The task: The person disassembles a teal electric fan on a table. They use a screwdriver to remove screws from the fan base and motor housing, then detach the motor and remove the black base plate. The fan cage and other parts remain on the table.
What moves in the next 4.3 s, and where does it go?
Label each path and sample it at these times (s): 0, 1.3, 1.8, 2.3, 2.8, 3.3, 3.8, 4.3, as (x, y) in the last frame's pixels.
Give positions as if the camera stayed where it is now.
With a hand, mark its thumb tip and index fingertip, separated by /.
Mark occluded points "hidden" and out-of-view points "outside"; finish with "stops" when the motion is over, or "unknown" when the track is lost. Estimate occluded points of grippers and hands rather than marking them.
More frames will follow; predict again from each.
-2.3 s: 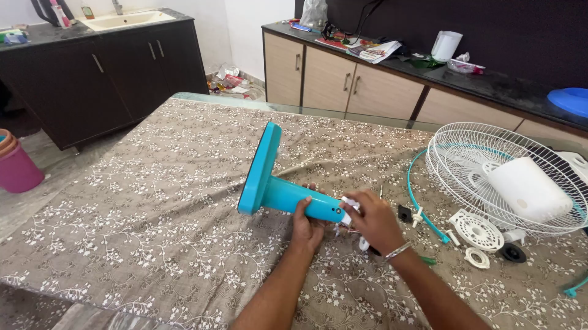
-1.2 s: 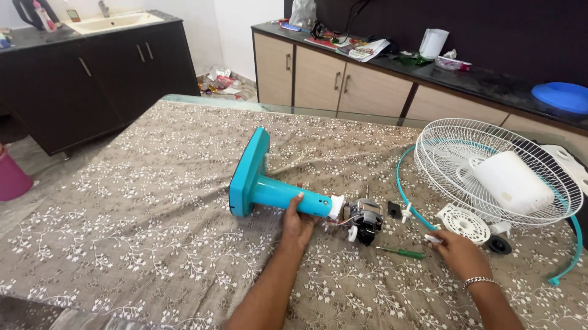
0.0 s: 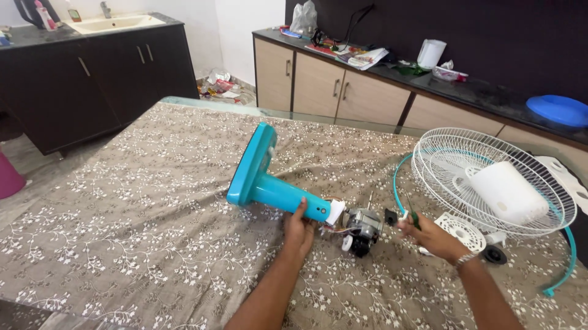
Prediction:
teal fan stand with motor: (272, 189) (263, 172) (267, 173) (265, 179) stops
green-handled screwdriver: (413, 217) (399, 205) (362, 288) (362, 305) (373, 294) (356, 217) (355, 205) (352, 209)
left hand: (303, 200)/(302, 197) (289, 172)/(298, 171) (288, 182)/(304, 180) (309, 193)/(302, 185) (309, 190)/(300, 184) (314, 200)/(310, 195) (312, 200)/(313, 188) (317, 200)/(307, 196)
right hand: (403, 225)/(408, 232) (380, 191)/(387, 205) (355, 260)/(370, 264) (361, 285)/(368, 282) (369, 271)/(376, 273) (367, 219)/(362, 213) (351, 209)/(350, 202) (350, 211)/(353, 205)

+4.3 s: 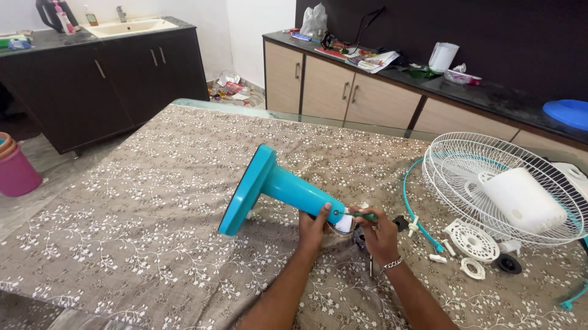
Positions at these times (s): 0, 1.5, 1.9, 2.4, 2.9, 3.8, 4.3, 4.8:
green-handled screwdriver: (364, 216) (356, 216) hidden hidden hidden (354, 218) stops
right hand: (360, 217)/(363, 212) (342, 223)/(347, 210) (338, 220)/(339, 212) (344, 228)/(343, 225) (336, 226)/(337, 233) (349, 230)/(343, 215) (344, 221)/(344, 218) (347, 222)/(345, 216)

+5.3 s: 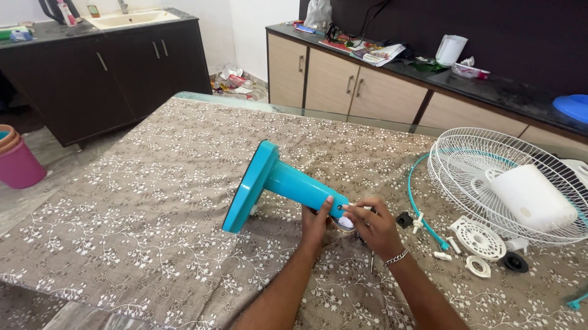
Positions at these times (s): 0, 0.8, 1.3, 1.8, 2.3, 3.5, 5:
left hand: (330, 198)/(320, 194) (330, 199)/(317, 195) (331, 197)/(325, 195) (329, 197)/(323, 194) (330, 196)/(323, 193) (330, 197)/(323, 196) (330, 202)/(329, 201)

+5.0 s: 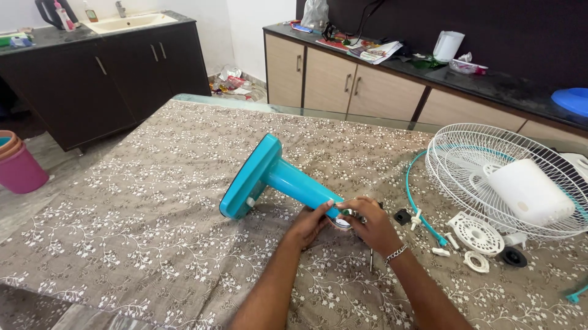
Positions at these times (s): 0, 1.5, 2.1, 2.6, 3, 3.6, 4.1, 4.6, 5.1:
green-handled screwdriver: (349, 212) (361, 207) (344, 206) (333, 206) (335, 206) (349, 194) (368, 200) (348, 218) (356, 215)
left hand: (329, 202)/(328, 201) (331, 202)/(332, 204) (331, 204)/(332, 204) (330, 202)/(334, 206) (329, 205)/(334, 208) (321, 199)/(313, 211) (297, 185)/(317, 187) (305, 189)/(336, 187) (328, 190)/(341, 177)
right hand: (340, 219)/(341, 206) (350, 210)/(353, 205) (340, 210)/(340, 204) (344, 208)/(342, 202) (337, 209)/(342, 203) (347, 195)/(345, 185) (350, 202)/(346, 200) (347, 224)/(342, 211) (354, 219)/(348, 206)

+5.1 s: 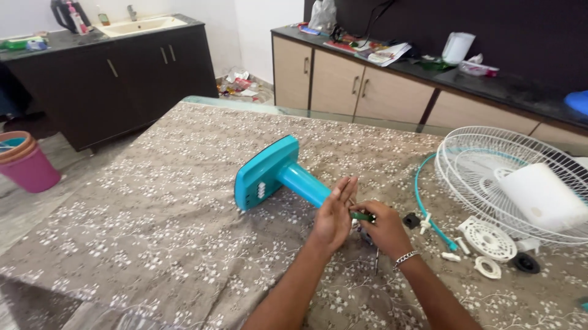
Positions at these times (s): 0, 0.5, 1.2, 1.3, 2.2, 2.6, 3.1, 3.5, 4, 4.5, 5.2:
green-handled screwdriver: (362, 216) (382, 211) (382, 216) (382, 217) (374, 222) (374, 224) (370, 225) (368, 225) (367, 227) (369, 227) (372, 232)
small metal bolt: hidden (360, 204) (359, 206) (359, 207) (356, 206) (355, 208) (354, 208) (354, 208) (356, 211) stops
left hand: (335, 191)/(348, 178) (360, 217)/(357, 201) (354, 213)/(353, 204) (353, 211)/(352, 204) (350, 210)/(349, 204) (352, 213)/(352, 206) (351, 213)/(350, 206) (350, 214)/(350, 207) (352, 214)/(348, 195) (351, 215)/(348, 199) (351, 218)/(340, 191)
right hand: (360, 221)/(354, 207) (365, 208)/(365, 205) (367, 207)/(364, 206) (367, 208)/(365, 207) (360, 214)/(359, 207) (360, 214)/(359, 207) (370, 223)/(359, 206) (369, 225)/(359, 208) (368, 225)/(358, 211) (372, 227)/(364, 214) (360, 219)/(362, 215)

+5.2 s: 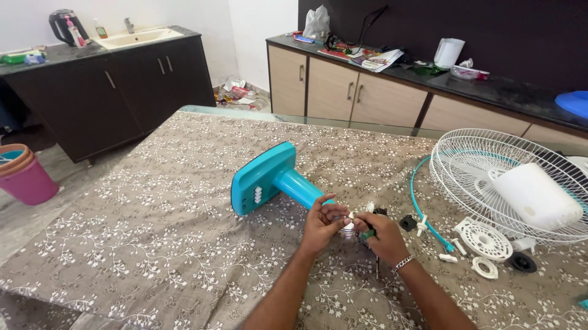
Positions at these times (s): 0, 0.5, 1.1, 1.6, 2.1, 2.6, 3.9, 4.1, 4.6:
left hand: (346, 221)/(335, 194) (349, 225)/(341, 199) (351, 221)/(346, 200) (348, 219)/(346, 202) (354, 224)/(349, 200) (350, 220)/(346, 201) (346, 217)/(349, 212) stops
right hand: (355, 222)/(357, 217) (361, 218)/(359, 218) (358, 219)/(358, 220) (360, 219)/(358, 219) (361, 217)/(359, 220) (360, 219)/(358, 219) (357, 218)/(369, 205) (353, 224)/(366, 210) (356, 222)/(365, 211)

